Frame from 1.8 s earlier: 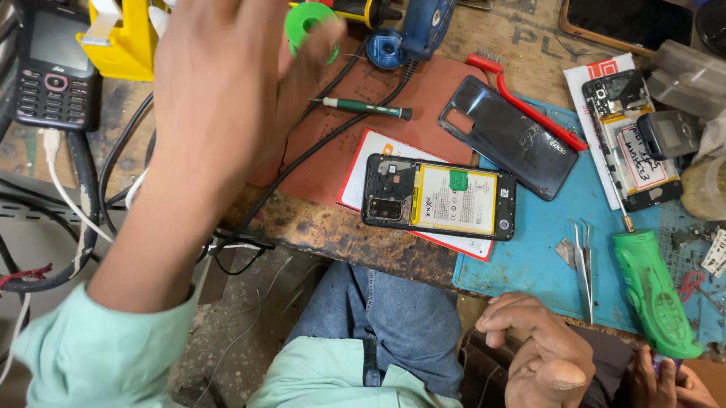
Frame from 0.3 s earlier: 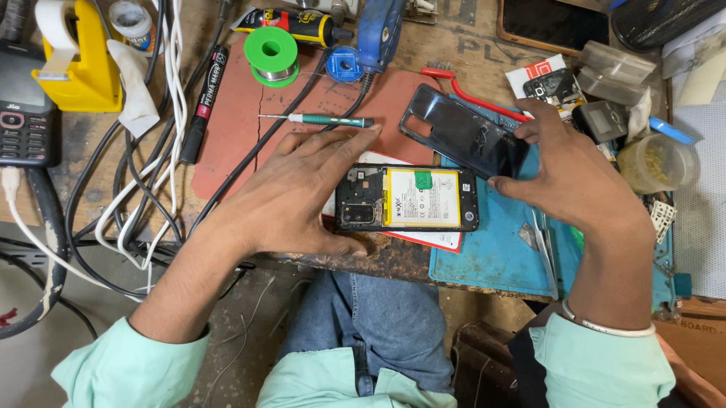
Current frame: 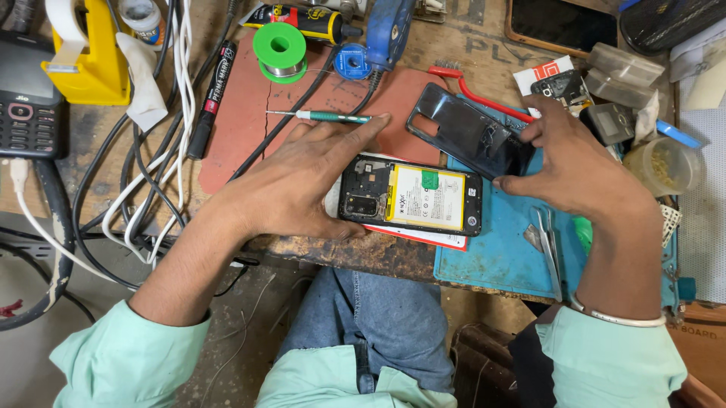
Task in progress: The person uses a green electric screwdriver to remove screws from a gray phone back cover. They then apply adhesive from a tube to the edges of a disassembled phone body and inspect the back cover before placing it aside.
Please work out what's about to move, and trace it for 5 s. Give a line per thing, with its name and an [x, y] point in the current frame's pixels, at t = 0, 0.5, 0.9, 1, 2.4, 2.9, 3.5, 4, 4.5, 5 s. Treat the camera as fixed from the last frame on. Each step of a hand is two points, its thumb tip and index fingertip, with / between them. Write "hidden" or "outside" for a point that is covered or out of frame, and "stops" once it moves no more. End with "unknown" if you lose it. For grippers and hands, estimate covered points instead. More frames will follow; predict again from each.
dark gray phone back cover: [471, 133] [470, 131] [486, 122] [506, 108] [407, 185] [492, 293] [378, 228] [390, 274] [328, 225] [235, 221]
left hand: [352, 236]/[378, 112] [348, 236]/[369, 109] [374, 195]/[330, 80] [381, 176]/[330, 80] [435, 240]/[442, 220] [470, 286]/[469, 221] [395, 255]/[401, 253] [407, 265]/[403, 230] [345, 215]/[343, 196] [292, 240]/[295, 205]
right hand: [503, 189]/[532, 100] [502, 186]/[525, 92] [525, 147]/[535, 123] [542, 140]/[545, 113] [471, 224]/[497, 197] [476, 259]/[500, 226] [465, 286]/[477, 271] [421, 253]/[450, 214] [444, 293]/[456, 284] [478, 338]/[467, 340]

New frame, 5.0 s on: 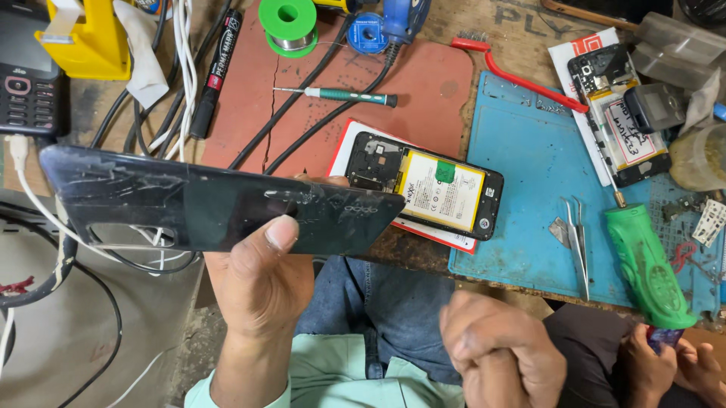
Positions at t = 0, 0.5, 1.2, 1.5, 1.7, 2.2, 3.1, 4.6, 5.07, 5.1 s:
dark gray phone back cover: [221, 206] [238, 222] [255, 208] [218, 204] [205, 208] [105, 219] [106, 245] [253, 202] [246, 203] [245, 203]
left hand: [281, 228]/[287, 190] [302, 267]/[307, 222] [271, 232]/[268, 164] [237, 216]/[206, 110] [224, 221]/[205, 120] [73, 249]/[107, 159] [1, 283]/[103, 183] [174, 200]/[302, 147] [165, 202]/[297, 147] [164, 203]/[295, 147]
right hand: [480, 337]/[468, 338] [444, 315]/[455, 284] [444, 362]/[402, 275] [347, 309]/[341, 290] [336, 318]/[354, 290] [317, 326]/[325, 303] [299, 335]/[314, 306] [405, 272]/[443, 206] [395, 272]/[434, 205] [396, 273]/[434, 205]

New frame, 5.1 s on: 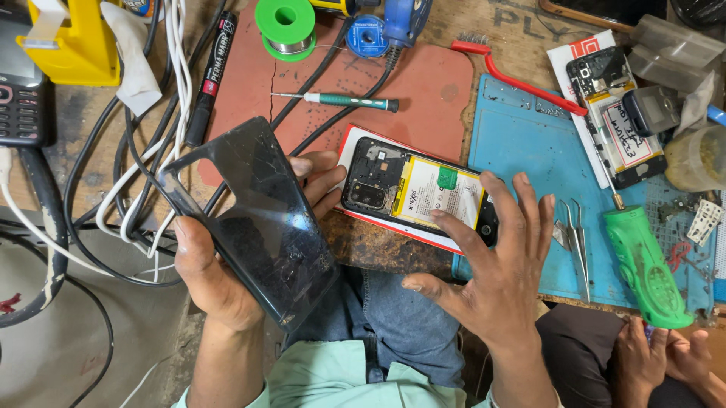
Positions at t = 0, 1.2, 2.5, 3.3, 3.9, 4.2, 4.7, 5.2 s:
dark gray phone back cover: [254, 222] [185, 225] [135, 237] [222, 136] [247, 125] stops
black permanent marker: [211, 79] [211, 79] [211, 79] [211, 79] [211, 79] [218, 40] [326, 136] [498, 291]
left hand: [173, 229]/[303, 160] [74, 260]/[232, 180] [22, 297]/[184, 188] [265, 177]/[121, 133] [200, 124]/[186, 124] [215, 68]/[178, 65] outside [418, 278]/[416, 234]
right hand: [403, 286]/[441, 216] [437, 282]/[497, 224] [399, 238]/[445, 142] [412, 247]/[440, 194] [526, 242]/[531, 243] [543, 264]/[543, 265] [557, 283]/[549, 284] [511, 346]/[512, 260]

